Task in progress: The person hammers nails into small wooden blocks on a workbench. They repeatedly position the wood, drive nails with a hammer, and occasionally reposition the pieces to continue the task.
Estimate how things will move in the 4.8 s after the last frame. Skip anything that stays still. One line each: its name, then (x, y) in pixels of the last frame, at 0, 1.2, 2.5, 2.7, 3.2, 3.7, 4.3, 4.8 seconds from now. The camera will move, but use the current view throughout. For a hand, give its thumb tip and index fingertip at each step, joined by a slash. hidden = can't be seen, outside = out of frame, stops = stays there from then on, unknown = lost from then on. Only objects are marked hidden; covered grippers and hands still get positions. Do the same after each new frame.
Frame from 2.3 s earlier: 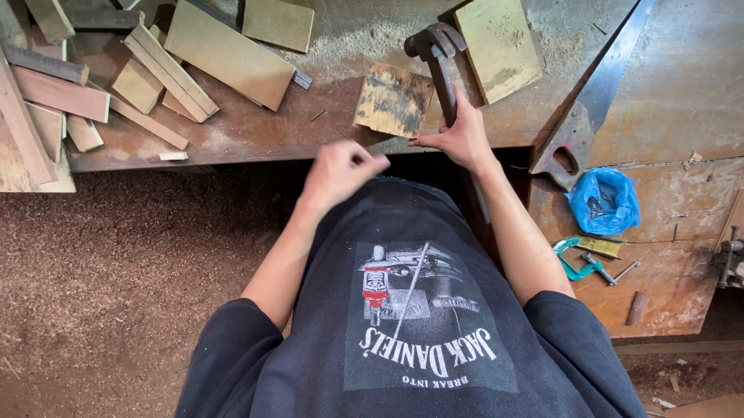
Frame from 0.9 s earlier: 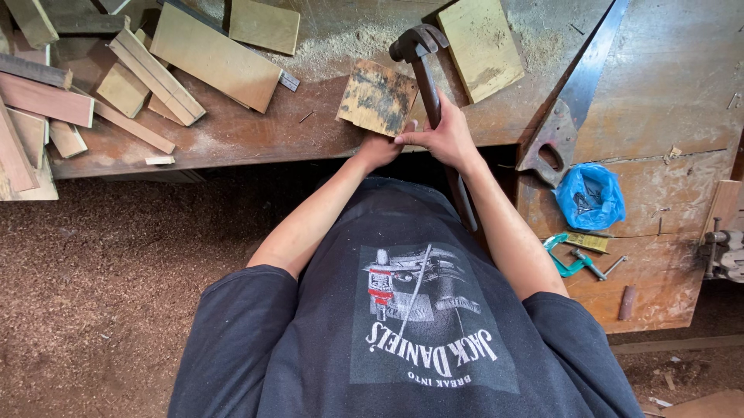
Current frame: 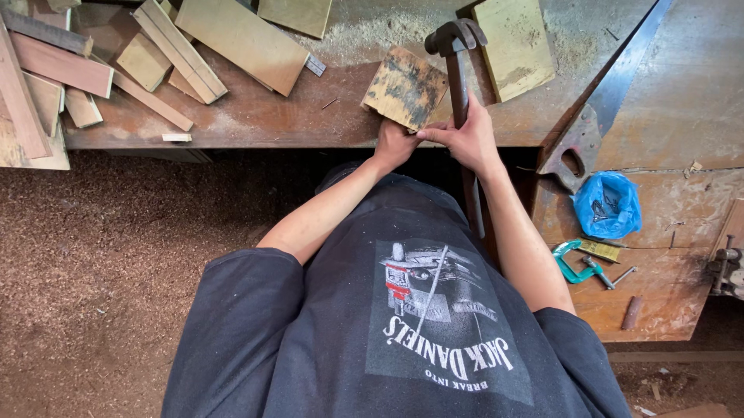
claw hammer: (460, 99) (450, 155) (435, 113) (432, 112) stops
dark-stained wooden block: (406, 89) (393, 83) (380, 91) (381, 83) stops
small nail: (329, 103) (304, 95) (333, 79) (337, 66) (337, 71) (338, 75) stops
left hand: (431, 129)/(427, 114) (312, 99)/(312, 93) (332, 85)/(335, 73) (338, 74)/(342, 64) (337, 78)/(347, 66) (341, 87)/(346, 73) stops
right hand: (421, 132)/(443, 91) (412, 152)/(441, 135) (401, 124)/(426, 98) (399, 118)/(426, 98) (395, 117)/(422, 95) (396, 118)/(425, 93) stops

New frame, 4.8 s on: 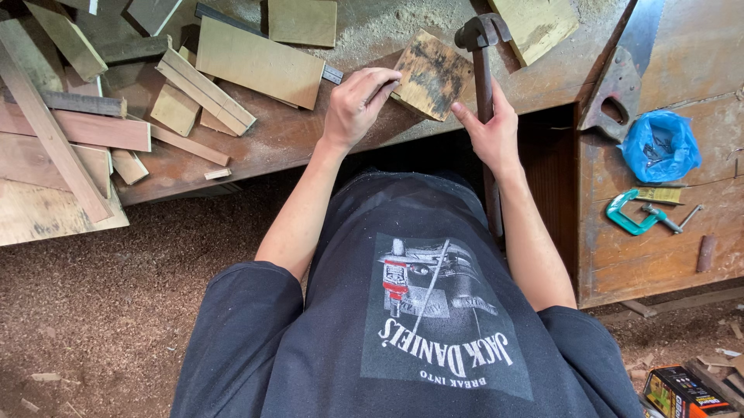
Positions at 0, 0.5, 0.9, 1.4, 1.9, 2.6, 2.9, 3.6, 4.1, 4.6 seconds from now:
claw hammer: (484, 95) (460, 120) (451, 125) (448, 125) (439, 128) (440, 132) (439, 132) (446, 131) (461, 122) (482, 124)
left hand: (395, 86)/(395, 76) (395, 89)/(388, 67) (395, 90)/(388, 73) (395, 89)/(388, 72) (395, 91)/(386, 71) (397, 90)/(385, 70) (396, 92)/(385, 71) (396, 87)/(385, 72) (398, 88)/(387, 71) (402, 121)/(381, 33)
right hand: (453, 107)/(480, 72) (452, 129)/(449, 119) (441, 138)/(442, 127) (437, 137)/(440, 129) (431, 142)/(437, 130) (430, 146)/(438, 132) (431, 149)/(438, 136) (436, 144)/(445, 135) (449, 135)/(451, 132) (460, 136)/(472, 145)

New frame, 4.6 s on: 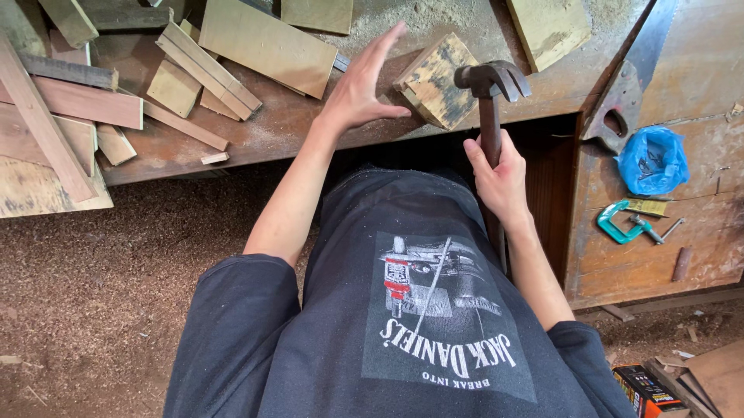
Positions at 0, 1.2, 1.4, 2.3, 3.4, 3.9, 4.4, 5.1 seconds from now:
claw hammer: (491, 130) (488, 87) (477, 133) (461, 145) stops
dark-stained wooden block: (443, 81) (441, 61) (445, 59) stops
small nail: (406, 85) hidden hidden (417, 98) stops
left hand: (408, 120)/(398, 27) (439, 111)/(412, 22) (442, 111)/(412, 33) (417, 97)/(417, 93) stops
right hand: (468, 140)/(478, 150) (472, 96)/(473, 101) (469, 139)/(469, 153) (450, 153)/(460, 154) (452, 153)/(461, 162) stops

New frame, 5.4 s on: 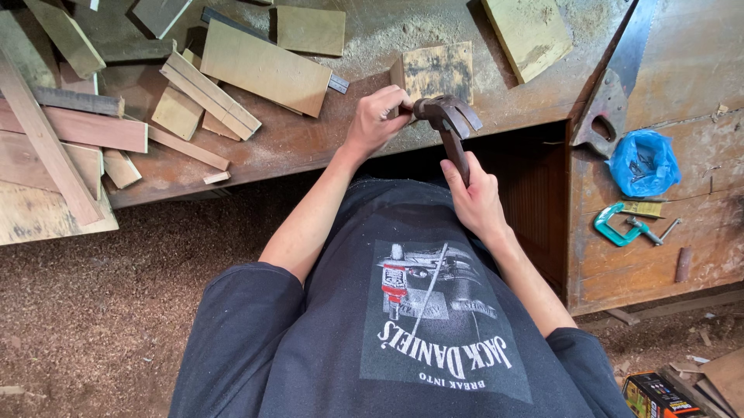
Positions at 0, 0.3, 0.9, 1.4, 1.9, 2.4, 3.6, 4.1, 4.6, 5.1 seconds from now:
claw hammer: (456, 153) (462, 153) (477, 111) (459, 78) (461, 66) (460, 62) (448, 63) (448, 62) (447, 56) (412, 79)
dark-stained wooden block: (437, 75) (437, 75) (437, 75) (416, 91) (415, 81) (417, 79) (405, 81) (405, 79) (406, 76) (407, 69)
small nail: (410, 113) (418, 115) (403, 120) (396, 131) (388, 121) (392, 119) (380, 113) (381, 111) (382, 116) (386, 115)
left hand: (411, 115)/(408, 106) (415, 118)/(414, 108) (399, 124)/(397, 115) (398, 134)/(392, 130) (389, 127)/(384, 120) (393, 124)/(388, 120) (379, 117)/(376, 113) (382, 115)/(377, 113) (382, 119)/(377, 118) (388, 119)/(379, 119)
right hand: (446, 163)/(455, 173) (451, 163)/(459, 172) (452, 132)/(478, 125) (444, 111)/(462, 85) (447, 100)/(460, 72) (449, 100)/(463, 71) (438, 99)/(453, 72) (437, 97)/(453, 71) (436, 90)/(454, 66) (404, 114)/(424, 88)

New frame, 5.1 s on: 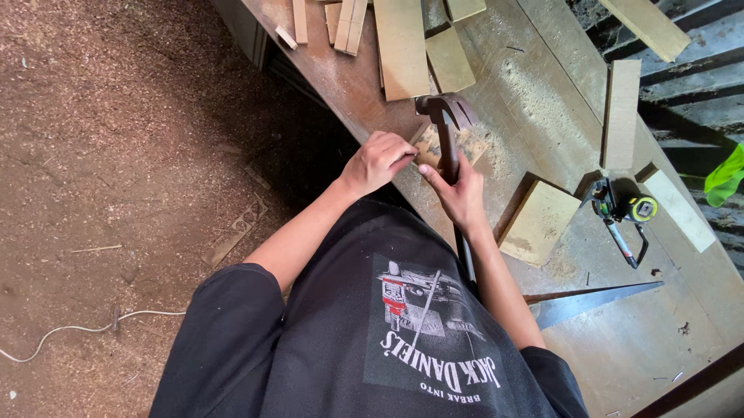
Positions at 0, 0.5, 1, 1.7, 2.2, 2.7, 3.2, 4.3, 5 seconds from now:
claw hammer: (450, 160) (443, 151) (443, 152) (445, 152) (442, 153) (439, 152) (443, 151) (444, 150) (478, 167)
right hand: (422, 170)/(445, 172) (416, 162)/(437, 161) (417, 161)/(435, 169) (418, 161)/(436, 168) (416, 160)/(436, 168) (414, 160)/(436, 170) (419, 159)/(435, 164) (416, 164)/(437, 165) (446, 177)/(470, 181)

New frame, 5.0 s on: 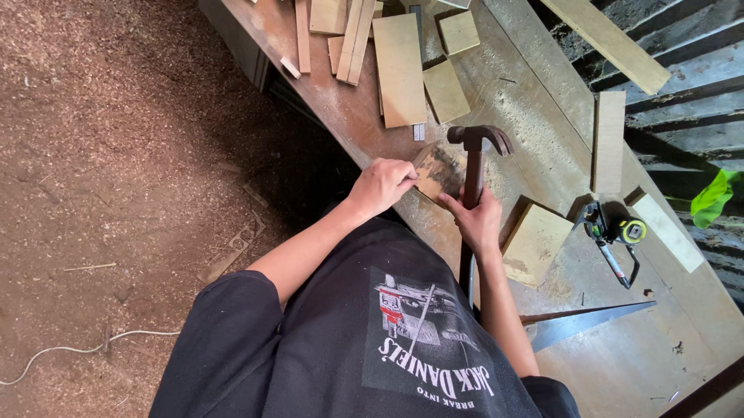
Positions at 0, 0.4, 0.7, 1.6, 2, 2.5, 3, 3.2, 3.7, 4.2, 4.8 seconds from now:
claw hammer: (472, 186) (468, 187) (468, 186) (468, 184) (468, 183) (464, 188) (456, 197) (455, 190) (462, 187) (463, 189) (468, 178)
dark-stained wooden block: (445, 174) (443, 175) (443, 174) (443, 172) (443, 173) (438, 174) (430, 182) (430, 173) (440, 172) (440, 175) (439, 165)
small nail: (415, 179) (415, 179) (416, 179) (416, 176) (417, 178) (411, 182) (400, 186) (404, 177) (416, 176) (422, 177) (416, 160)
left hand: (415, 180)/(409, 177) (412, 182)/(409, 175) (412, 182)/(409, 175) (415, 179)/(409, 175) (417, 180)/(412, 175) (411, 184)/(408, 181) (401, 190)/(400, 183) (403, 180)/(403, 175) (414, 179)/(414, 172) (418, 179)/(424, 169) (411, 165)/(421, 145)
right hand: (441, 196)/(464, 199) (438, 197)/(460, 198) (438, 196)/(461, 197) (439, 193)/(461, 192) (440, 194)/(461, 192) (434, 197)/(455, 198) (425, 200)/(445, 204) (426, 194)/(445, 198) (438, 191)/(456, 193) (437, 194)/(457, 196) (441, 186)/(460, 188)

